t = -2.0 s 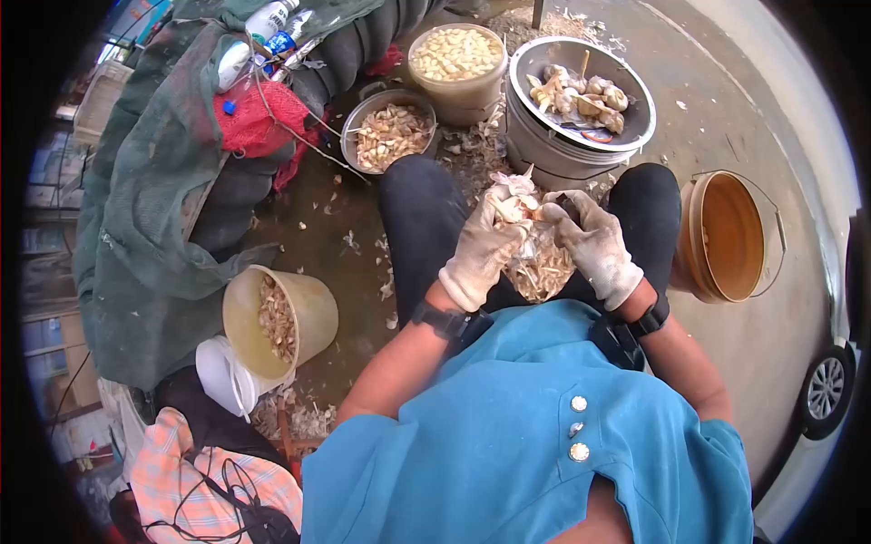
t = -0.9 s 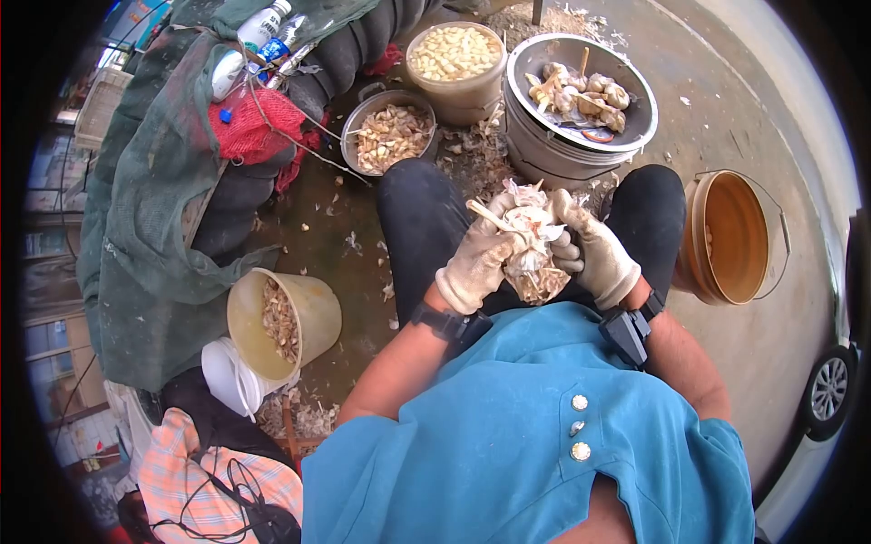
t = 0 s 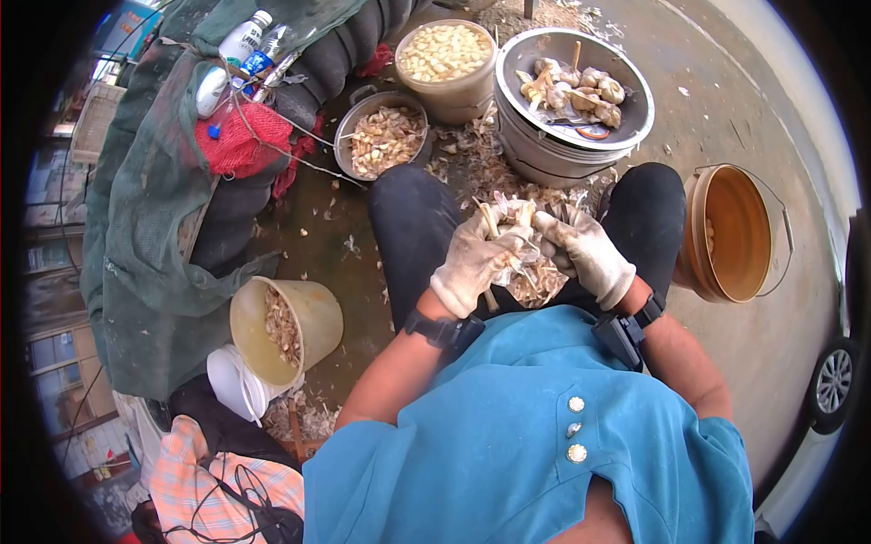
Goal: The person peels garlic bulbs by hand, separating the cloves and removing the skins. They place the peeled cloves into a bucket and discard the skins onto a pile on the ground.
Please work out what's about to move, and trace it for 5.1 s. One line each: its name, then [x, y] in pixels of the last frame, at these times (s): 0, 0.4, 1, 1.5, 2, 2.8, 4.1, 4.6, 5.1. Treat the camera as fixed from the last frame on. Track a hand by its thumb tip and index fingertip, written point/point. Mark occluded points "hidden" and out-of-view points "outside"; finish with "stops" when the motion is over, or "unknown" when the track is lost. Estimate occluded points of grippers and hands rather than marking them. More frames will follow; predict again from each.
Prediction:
garlic bulb with stalk: [512, 223] [519, 220] [522, 229] [525, 231] [510, 239] [503, 253] [502, 255] [500, 252] [504, 242]
left hand: [526, 232]/[532, 203] [519, 239]/[523, 206] [523, 241]/[522, 214] [519, 243]/[525, 215] [512, 234]/[525, 218] [506, 259]/[514, 252] [511, 247]/[526, 247] [509, 251]/[528, 233] [516, 251]/[524, 229]
right hand: [541, 220]/[543, 235] [550, 237]/[543, 227] [549, 242]/[540, 239] [549, 241]/[539, 242] [545, 245]/[538, 240] [539, 258]/[541, 247] [539, 255]/[527, 252] [537, 264]/[522, 248] [544, 248]/[544, 234]

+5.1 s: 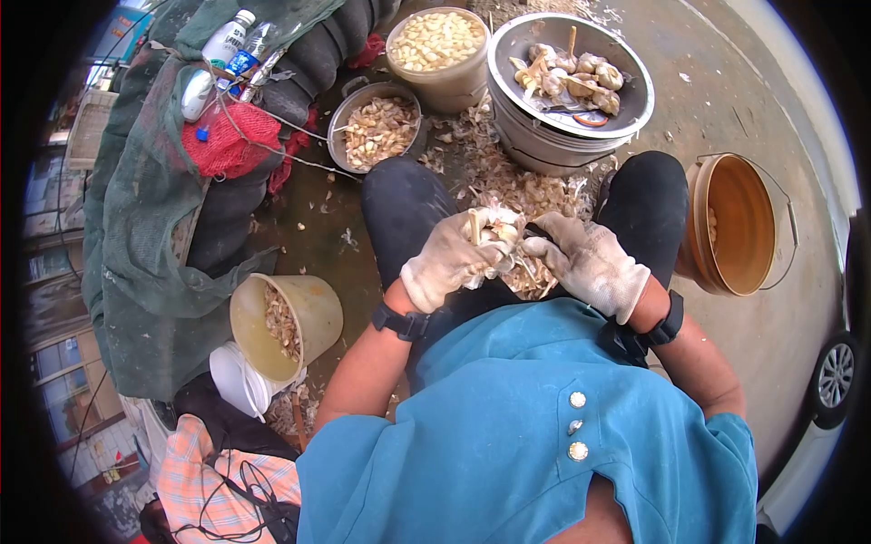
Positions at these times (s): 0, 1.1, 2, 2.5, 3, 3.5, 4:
garlic bulb with stalk: [495, 238] [515, 245] [509, 234] [516, 237] stops
left hand: [508, 248]/[517, 223] [520, 255]/[509, 236] [513, 248]/[515, 214] [524, 246]/[511, 225] [531, 249]/[508, 234] [527, 249]/[508, 236] [522, 246]/[510, 231]
right hand: [537, 244]/[538, 229] [538, 260]/[543, 251] [539, 246]/[546, 239] [536, 262]/[543, 246] stops

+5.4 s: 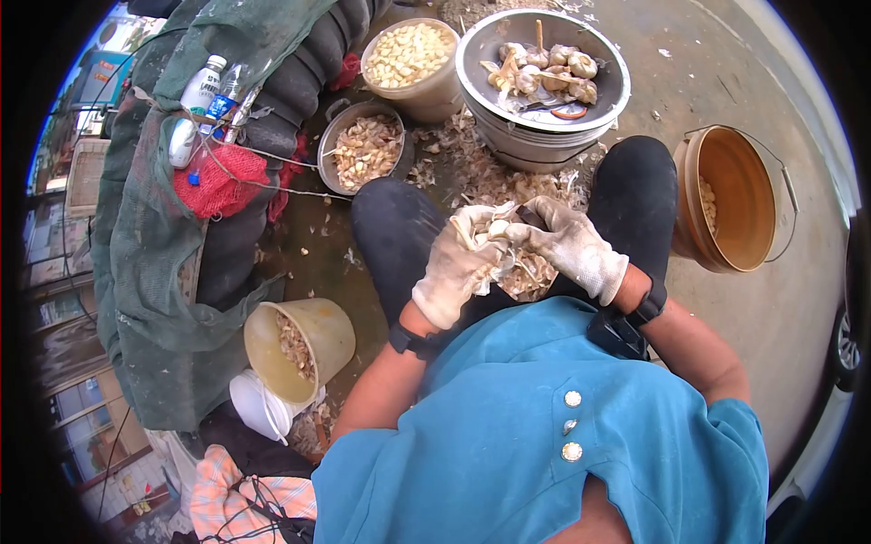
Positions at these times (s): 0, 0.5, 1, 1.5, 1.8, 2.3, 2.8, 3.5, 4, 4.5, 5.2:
garlic bulb with stalk: [491, 239] [493, 251] [500, 259] [493, 258] [497, 255] [503, 243] [510, 234] [493, 237] [488, 235] [497, 239] [483, 242]
small paring knife: [528, 216] [535, 221] [543, 226] [543, 235] [549, 235] [543, 230] [537, 226] hidden hidden hidden hidden
garlic clove: [499, 228] [524, 222] [523, 230] [524, 250] [531, 251] [717, 177] hidden hidden hidden hidden hidden
left hand: [503, 245]/[507, 214] [496, 244]/[506, 216] [520, 249]/[528, 248] [502, 227]/[511, 222] [495, 225]/[506, 217] [465, 198]/[514, 200] [495, 220]/[511, 196] [456, 193]/[467, 183] [433, 188]/[460, 184] [454, 186]/[472, 181] [468, 194]/[471, 209]
right hand: [508, 231]/[525, 221] [540, 213]/[525, 229] [535, 237]/[528, 244] [525, 262]/[532, 241] [529, 262]/[537, 250] [721, 171]/[723, 171] [514, 240]/[532, 239] [496, 236]/[505, 250] [507, 220]/[498, 242] [505, 231]/[503, 246] [511, 226]/[495, 255]

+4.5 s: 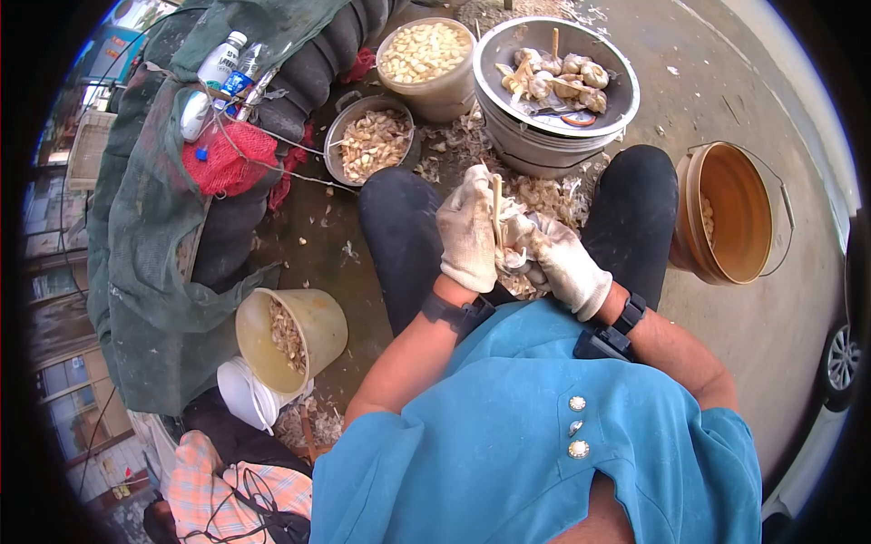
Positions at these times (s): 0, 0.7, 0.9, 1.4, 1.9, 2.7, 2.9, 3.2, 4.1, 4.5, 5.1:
garlic bulb with stalk: [508, 231] [495, 233] [491, 234] [486, 247] [477, 255] [506, 273] [500, 273] [502, 272] [506, 268] [517, 270] [508, 267]
garlic clove: hidden hidden hidden [509, 236] [547, 218] [521, 228] [517, 225] [516, 224] [523, 223] [510, 228] [518, 222]
left hand: [469, 177]/[486, 175] [484, 185]/[484, 201] [456, 182]/[474, 189] [477, 203]/[476, 180] [452, 200]/[475, 212] [501, 227]/[519, 225] [489, 224]/[513, 224] [503, 217]/[523, 215] [512, 221]/[519, 213] [532, 237]/[530, 210] [512, 224]/[524, 212]
right hand: [517, 224]/[514, 239] [524, 218]/[507, 246] [525, 219]/[501, 253] [524, 241]/[503, 253] [543, 235]/[543, 235] [521, 237]/[523, 239] [537, 222]/[525, 237] [543, 221]/[529, 232] [545, 202]/[532, 227] [540, 199]/[531, 224] [536, 215]/[534, 236]

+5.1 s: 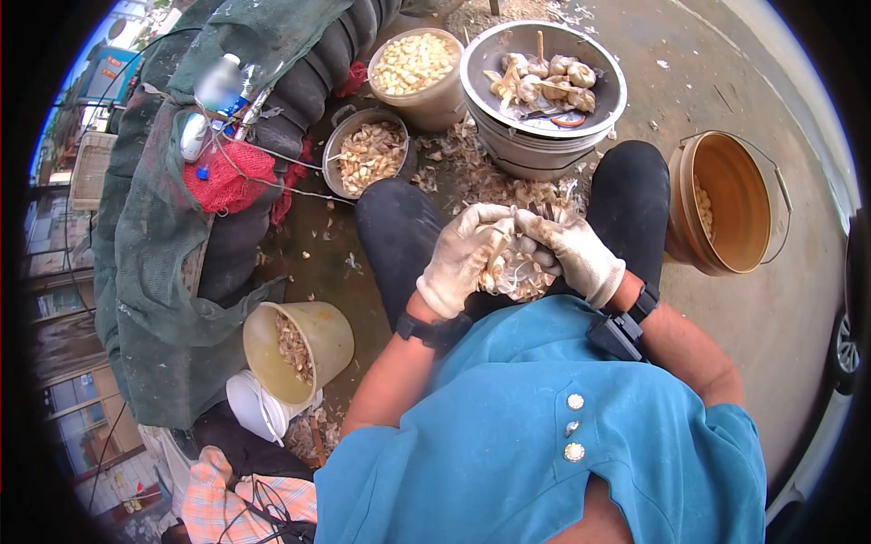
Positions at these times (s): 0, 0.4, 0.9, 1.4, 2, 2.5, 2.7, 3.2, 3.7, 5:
garlic bulb with stalk: [499, 269] [498, 269] [501, 275] [489, 291] [492, 275] [495, 274] [492, 266] [487, 264] [499, 264] [499, 278]
small paring knife: [546, 214] [538, 221] [530, 230] [536, 257] hidden hidden hidden hidden [522, 239] [529, 262]
garlic clove: [506, 224] [499, 224] [510, 235] [507, 253] [508, 238] [505, 233] [504, 226] [498, 224] [505, 240] [511, 260]
left hand: [500, 227]/[512, 215] [498, 222]/[506, 215] [507, 239]/[512, 225] [504, 259]/[508, 254] [489, 230]/[505, 226] [497, 238]/[513, 237] [485, 221]/[508, 228] [474, 211]/[503, 212] [507, 243]/[506, 235] [497, 274]/[509, 259]
right hand: [524, 217]/[523, 238] [539, 224]/[528, 228] [543, 247]/[534, 227] [539, 265]/[527, 250] [527, 251]/[518, 246] [519, 244]/[509, 240] [525, 244]/[516, 241] [527, 241]/[519, 240] [535, 253]/[533, 248] [524, 273]/[526, 271]

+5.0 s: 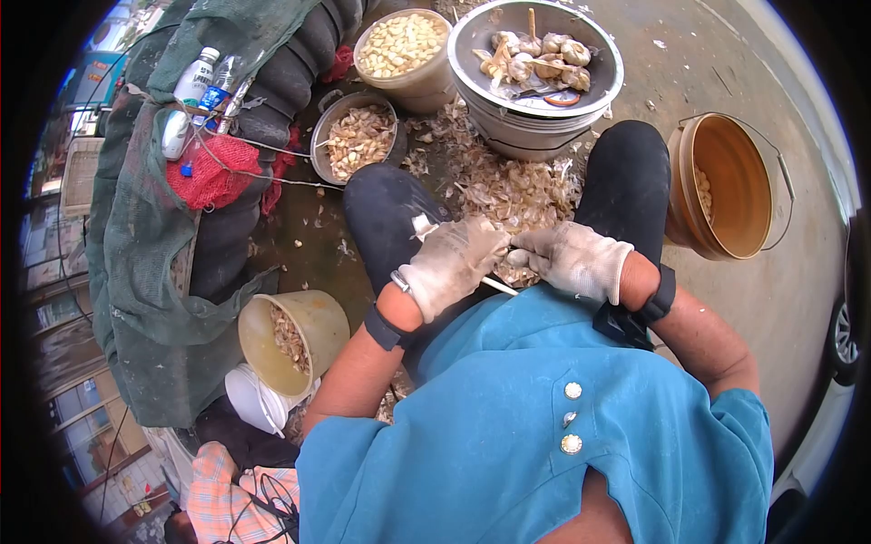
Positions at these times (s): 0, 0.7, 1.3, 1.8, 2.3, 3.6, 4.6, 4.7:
garlic bulb with stalk: [491, 265] [495, 267] [534, 262] [510, 256] [504, 269] [498, 244] [506, 237] [499, 234]
small paring knife: [523, 249] [531, 222] hidden hidden [529, 205] [637, 155] hidden hidden
garlic clove: [504, 246] [504, 227] hidden hidden [508, 218] hidden hidden hidden
left hand: [489, 261]/[502, 245] [494, 249]/[507, 228] [525, 252]/[532, 243] [511, 242]/[511, 229] [500, 251]/[514, 225] [487, 219]/[502, 194] [510, 222]/[511, 200] [503, 217]/[508, 195]
right hand: [517, 260]/[519, 258] [515, 237]/[516, 220] [519, 217]/[530, 205] [506, 213]/[515, 209] [501, 219]/[508, 220] [659, 144]/[643, 157] [543, 205]/[539, 217] [546, 208]/[543, 215]

